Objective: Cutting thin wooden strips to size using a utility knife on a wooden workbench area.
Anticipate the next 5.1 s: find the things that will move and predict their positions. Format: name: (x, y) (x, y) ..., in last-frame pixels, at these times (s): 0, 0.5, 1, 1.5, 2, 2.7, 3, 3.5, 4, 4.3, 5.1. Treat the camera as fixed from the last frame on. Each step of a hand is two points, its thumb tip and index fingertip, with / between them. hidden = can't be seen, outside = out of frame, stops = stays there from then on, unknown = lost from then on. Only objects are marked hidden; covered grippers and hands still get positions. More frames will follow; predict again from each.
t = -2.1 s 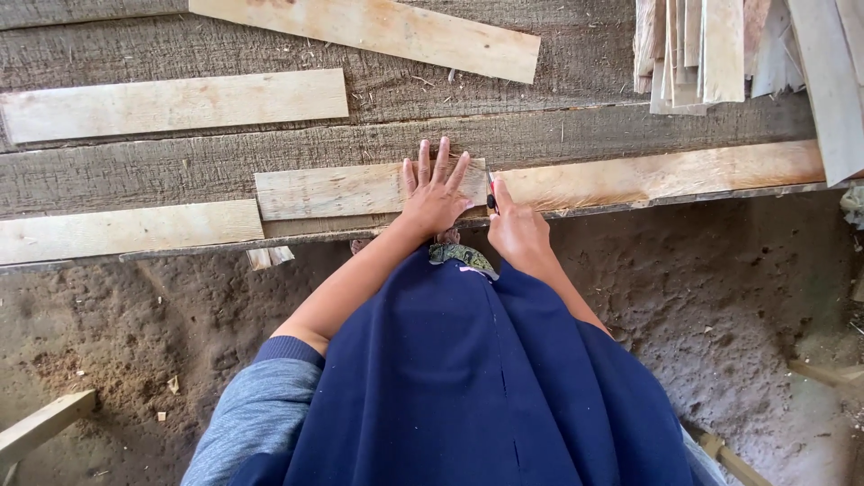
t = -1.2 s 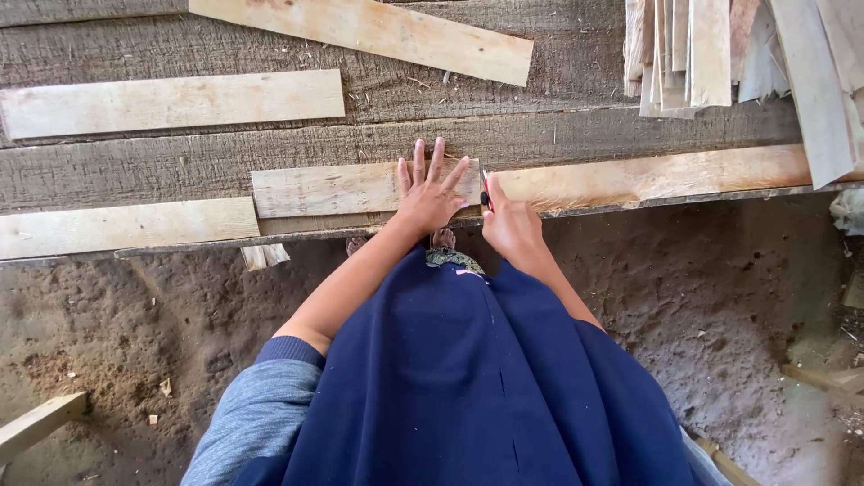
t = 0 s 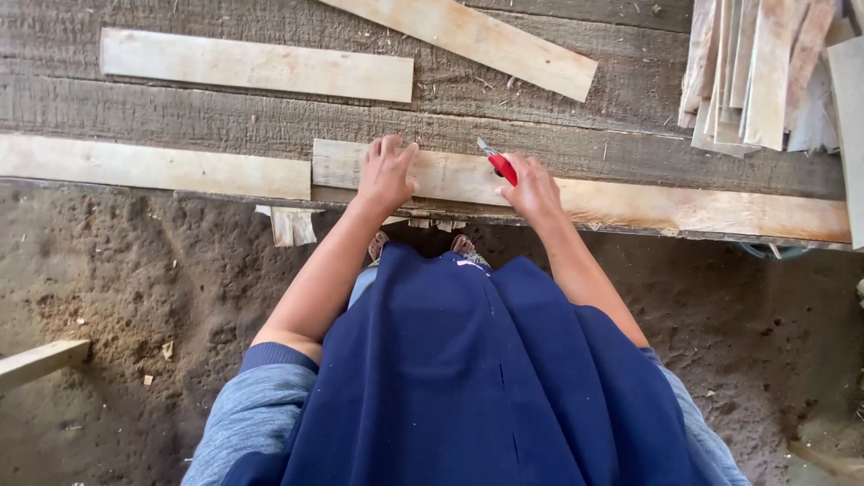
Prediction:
red utility knife: (501, 165) (500, 164) (555, 160) (498, 138) (500, 118) (457, 151) (480, 176) (478, 184) (474, 183) (475, 175) (533, 187)
short wide wooden strip: (421, 173) (421, 173) (433, 121) (412, 60) (438, 112) (424, 185) (426, 183) (424, 189) (420, 187) (417, 186) (412, 185)
left hand: (416, 187)/(414, 148) (415, 186)/(413, 150) (419, 105)/(426, 104) (410, 67)/(455, 65) (432, 117)/(435, 118) (419, 200)/(421, 157) (424, 201)/(419, 160) (420, 206)/(413, 168) (414, 203)/(407, 170) (410, 201)/(402, 169) (423, 203)/(419, 169)
right hand: (502, 194)/(504, 160) (501, 195)/(506, 165) (537, 164)/(542, 158) (470, 160)/(482, 150) (482, 145)/(486, 130) (459, 170)/(460, 161) (477, 196)/(482, 177) (483, 206)/(491, 173) (471, 208)/(484, 177) (474, 198)/(482, 175) (538, 208)/(538, 207)

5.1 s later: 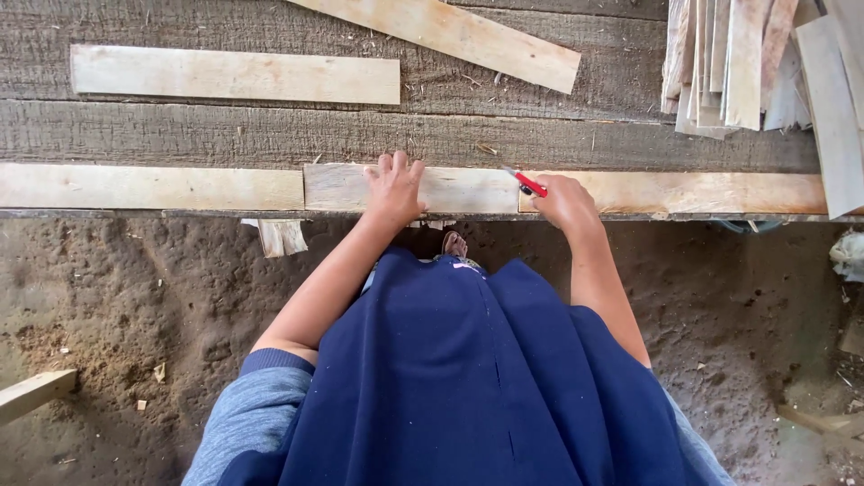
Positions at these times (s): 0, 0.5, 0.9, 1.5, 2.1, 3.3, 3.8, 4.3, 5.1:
red utility knife: (531, 184) (528, 170) (479, 179) (459, 174) (442, 129) (423, 12) (430, 117) (434, 168) (461, 176)
narrow wooden strip: outside outside outside outside outside outside (310, 97) (329, 189) (358, 191)
left hand: (423, 207)/(417, 173) (427, 206)/(424, 169) (404, 199)/(393, 173) (384, 202)/(373, 176) (383, 187)/(377, 183) (457, 130)/(453, 98) (396, 170)/(354, 159) (387, 194)/(340, 189) (375, 194)/(333, 192)
right hand: (536, 203)/(536, 202) (530, 191)/(528, 171) (481, 200)/(478, 177) (456, 197)/(456, 172) (449, 141)/(443, 135) (426, 36)/(438, 14) (430, 144)/(429, 139) (434, 190)/(428, 179) (461, 193)/(453, 181)

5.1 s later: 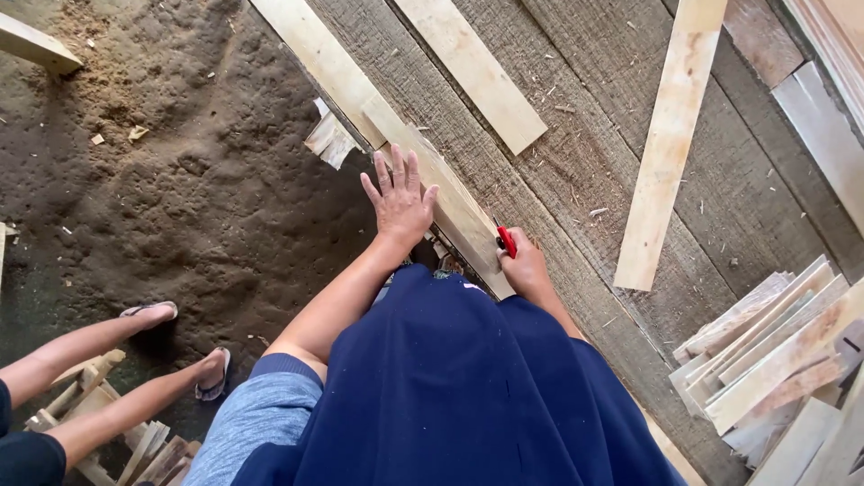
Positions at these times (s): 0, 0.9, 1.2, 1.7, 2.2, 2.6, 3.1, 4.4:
red utility knife: (506, 242) (495, 250) (497, 253) (505, 249) (525, 244) (524, 245) (525, 244) (502, 250)
narrow wooden strip: (436, 177) (459, 179) (460, 189) (466, 197) (481, 208) (483, 208) (484, 208) (474, 206)
left hand: (438, 188)/(412, 155) (449, 196)/(421, 156) (451, 204)/(423, 155) (455, 215)/(424, 155) stops
right hand: (494, 252)/(497, 238) (489, 268)/(506, 248) (493, 268)/(505, 249) (494, 264)/(506, 246) (518, 264)/(520, 253) (511, 266)/(516, 254) (511, 265)/(515, 255) (493, 263)/(515, 248)

